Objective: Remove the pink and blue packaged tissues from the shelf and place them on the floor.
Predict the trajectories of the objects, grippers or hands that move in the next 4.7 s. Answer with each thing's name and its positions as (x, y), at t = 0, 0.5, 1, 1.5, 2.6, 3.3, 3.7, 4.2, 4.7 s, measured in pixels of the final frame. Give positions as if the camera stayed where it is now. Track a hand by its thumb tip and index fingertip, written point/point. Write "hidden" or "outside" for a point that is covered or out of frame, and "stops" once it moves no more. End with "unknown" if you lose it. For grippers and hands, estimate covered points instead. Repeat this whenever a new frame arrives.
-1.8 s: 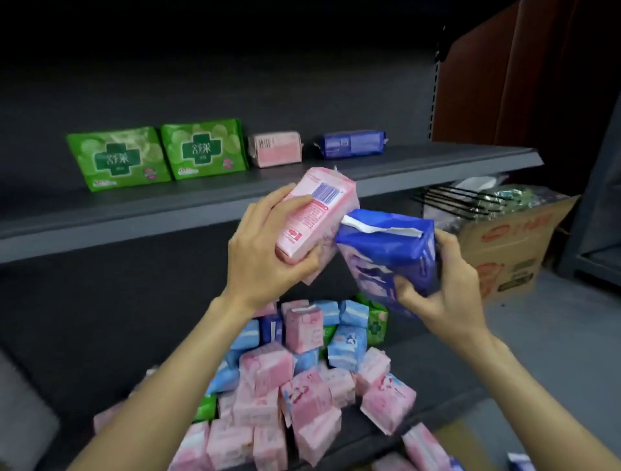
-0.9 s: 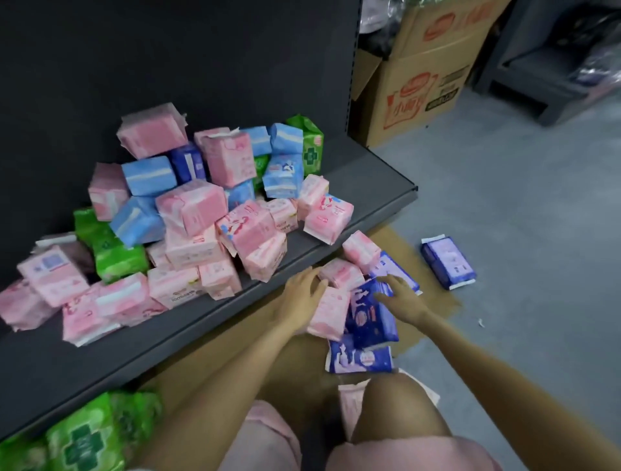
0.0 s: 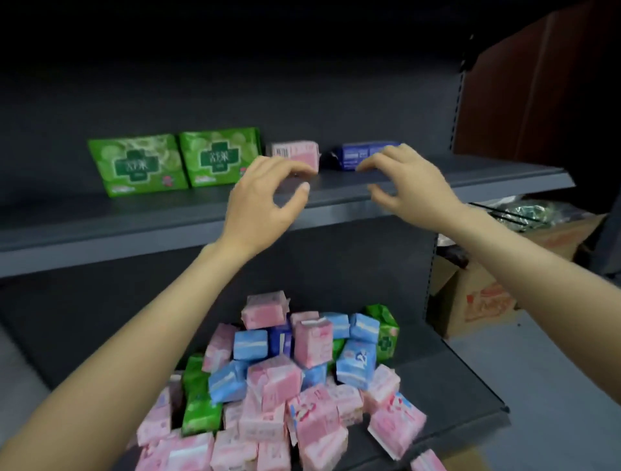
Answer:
small pink tissue pack: (295, 155) (295, 152) (296, 156) (305, 128) (385, 399) outside outside hidden hidden
dark blue tissue pack: (364, 154) (362, 149) (366, 151) (359, 145) (443, 444) outside outside hidden hidden
left hand: (304, 182)/(310, 175) (298, 153)/(294, 114) (306, 162)/(298, 142) (314, 151)/(309, 110) (396, 417)/(382, 359) (396, 463)/(398, 454) (363, 342)/(368, 340) (183, 154)/(192, 143) (160, 170)/(138, 119)
right hand: (370, 182)/(361, 167) (344, 160)/(347, 132) (358, 164)/(350, 140) (346, 154)/(362, 121) (433, 421)/(451, 406) outside/(429, 468) (374, 343)/(373, 342) (236, 163)/(228, 148) (208, 170)/(200, 116)

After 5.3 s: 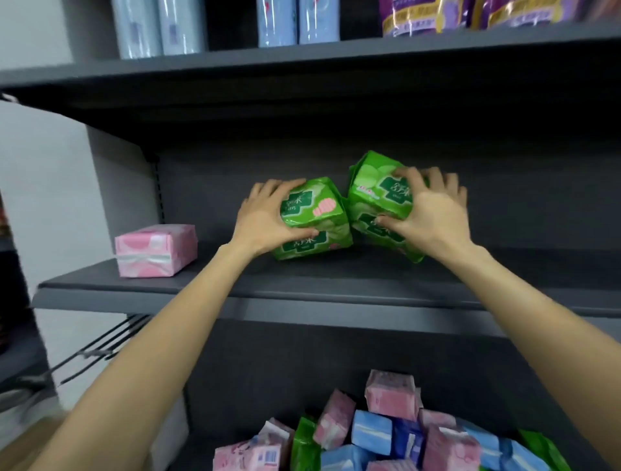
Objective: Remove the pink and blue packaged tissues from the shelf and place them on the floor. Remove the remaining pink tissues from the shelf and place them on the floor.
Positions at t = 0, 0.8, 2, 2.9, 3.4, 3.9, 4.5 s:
green tissue pack with cross logo: (309, 219) outside outside hidden hidden hidden hidden
green tissue pack with cross logo: (386, 206) outside outside stops
large pink tissue pack: (156, 250) (156, 250) (156, 250) (165, 251) (262, 261) outside outside
left hand: (318, 230)/(302, 178) outside outside (144, 235)/(143, 239) (225, 294)/(212, 266) outside outside
right hand: (378, 215)/(400, 171) outside/(316, 443) outside (173, 249)/(182, 225) (239, 319)/(300, 293) outside outside

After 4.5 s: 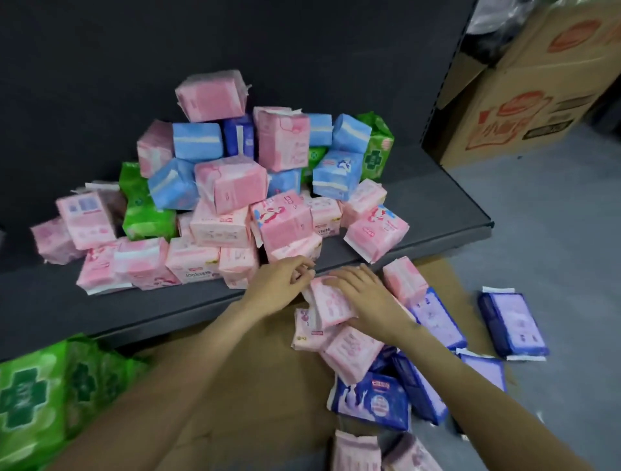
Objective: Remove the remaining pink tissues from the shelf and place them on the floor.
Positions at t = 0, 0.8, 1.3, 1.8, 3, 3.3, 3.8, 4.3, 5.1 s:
large pink tissue pack: (332, 301) (350, 301) stops
pink tissue pack with cartoon print: (282, 219) (281, 215) (314, 232) (334, 235) (484, 323) stops
pale pink tissue pack: (220, 225) (219, 222) (225, 223) (278, 270) (451, 304) (454, 309) stops
pale pink tissue pack: (297, 249) (277, 263) (304, 284) (326, 301) (512, 368) (494, 387) stops
pink tissue pack with cartoon print: (231, 183) (231, 183) (231, 183) (231, 183) (231, 183) (231, 183) (290, 249) (352, 303) (400, 307)
light pink tissue pack: (239, 264) (239, 264) (239, 264) (239, 264) (239, 264) (239, 264) (244, 252) (290, 301) (318, 331)
left hand: (311, 271)/(313, 264) (262, 259)/(229, 219) (257, 236)/(211, 207) (277, 302)/(262, 249) (441, 313)/(460, 302) (321, 296)/(325, 275) (267, 258)/(235, 228) (278, 300)/(274, 283) (314, 323)/(298, 307)
right hand: (343, 325)/(323, 283) (265, 257)/(283, 204) (301, 265)/(332, 218) (319, 279)/(348, 221) (462, 320)/(474, 310) (361, 301)/(361, 284) (295, 263)/(304, 233) (362, 302)/(376, 281) (374, 322)/(376, 311)

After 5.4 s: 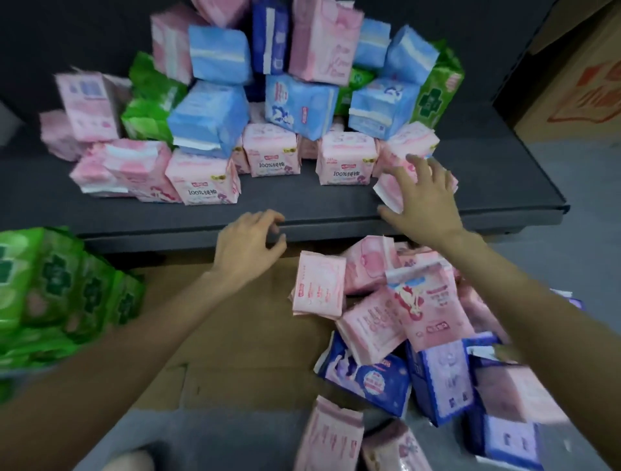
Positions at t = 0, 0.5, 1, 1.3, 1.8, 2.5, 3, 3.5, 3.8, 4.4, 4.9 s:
pink tissue pack with cartoon print: (412, 189) (393, 195) (389, 223) (259, 333) (300, 357) stops
pale pink 100% cotton pack: (346, 157) (355, 156) (308, 210) (218, 304) (259, 329) (249, 328) stops
pink tissue pack with white seam: (143, 170) (143, 170) (143, 170) (143, 170) (143, 170) (143, 168) (148, 201) (179, 282) (216, 302) (203, 327) (203, 327)
pale pink 100% cotton pack: (272, 150) (272, 150) (272, 150) (272, 150) (272, 150) (267, 147) (266, 163) (250, 271) (251, 280) (261, 275) (261, 275)
large pink tissue pack: (325, 41) (325, 41) (325, 41) (325, 41) (325, 41) (325, 41) (325, 41) (325, 41) (325, 41) (374, 251) (305, 327)
left hand: (285, 233)/(281, 215) (349, 170)/(344, 124) (325, 222)/(283, 197) (226, 303)/(197, 285) (251, 319)/(239, 309) (174, 195)/(150, 141) (170, 218)/(127, 187) (168, 263)/(141, 262) (210, 303)/(199, 289) (291, 253)/(284, 211) (257, 230)/(251, 197)
right hand: (384, 209)/(393, 175) (383, 200)/(402, 165) (378, 251)/(392, 202) (265, 381)/(255, 322) (297, 355)/(287, 333) (263, 183)/(257, 130) (273, 181)/(256, 145) (240, 275)/(250, 232) (244, 273)/(241, 248) (333, 262)/(335, 209) (258, 350)/(269, 312)

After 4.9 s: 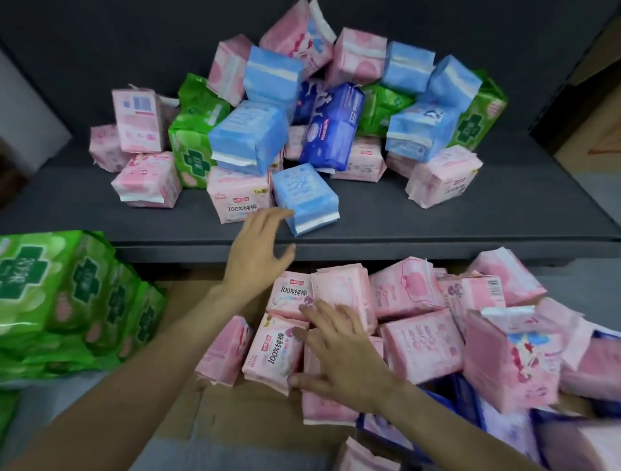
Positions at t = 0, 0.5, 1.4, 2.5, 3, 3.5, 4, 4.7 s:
light blue tissue pack: (305, 198) (302, 198) (283, 293) (301, 354) stops
light blue tissue pack: (248, 137) (248, 137) (248, 137) (258, 133) (209, 285) (250, 337) (246, 353) (246, 353)
dark blue tissue pack: (332, 127) (332, 127) (332, 127) (321, 161) (282, 256) (277, 279) (290, 291) (290, 291)
light blue tissue pack: (273, 77) (273, 77) (273, 77) (273, 77) (273, 77) (273, 77) (273, 77) (258, 124)
large pink tissue pack: (344, 354) (345, 395) stops
left hand: (292, 246)/(289, 211) (286, 220)/(319, 201) (280, 292)/(264, 251) (265, 152)/(233, 115) (208, 310)/(183, 274) (240, 338)/(242, 317) (222, 287)/(214, 273) (260, 212)/(239, 181)
right hand: (288, 378)/(298, 336) (337, 291)/(341, 258) (309, 306)/(298, 288) (317, 167)/(360, 122) (293, 282)/(295, 238) (297, 294)/(288, 258) (289, 265)/(281, 238) (245, 119)/(259, 112)

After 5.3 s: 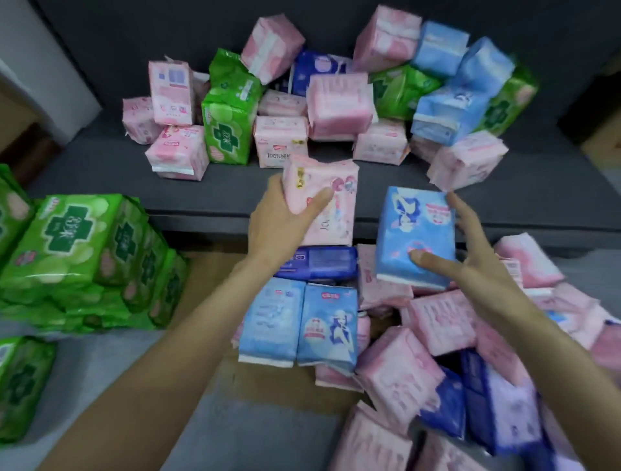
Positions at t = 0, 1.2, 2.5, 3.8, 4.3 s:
light blue tissue pack: (417, 236) (465, 349) (465, 349) (465, 349) hidden
pale pink 100% cotton pack: (322, 201) (369, 328) stops
pink tissue pack with cartoon print: (340, 105) (346, 149) (444, 274) (451, 307) (451, 307)
pale pink tissue pack: (467, 160) (472, 161) (508, 222) (527, 267) (527, 267)
light blue tissue pack: (449, 115) (449, 115) (449, 115) (418, 167) (411, 170)
light blue tissue pack: (484, 68) (484, 68) (484, 68) (472, 95) (467, 110)
left hand: (330, 190)/(296, 179) (372, 191)/(375, 163) (442, 273)/(459, 248) (438, 170)/(428, 110) (437, 173)/(415, 132)
right hand: (408, 252)/(443, 190) (460, 192)/(458, 163) (523, 247)/(556, 183) (460, 114)/(473, 80) (467, 122)/(472, 99)

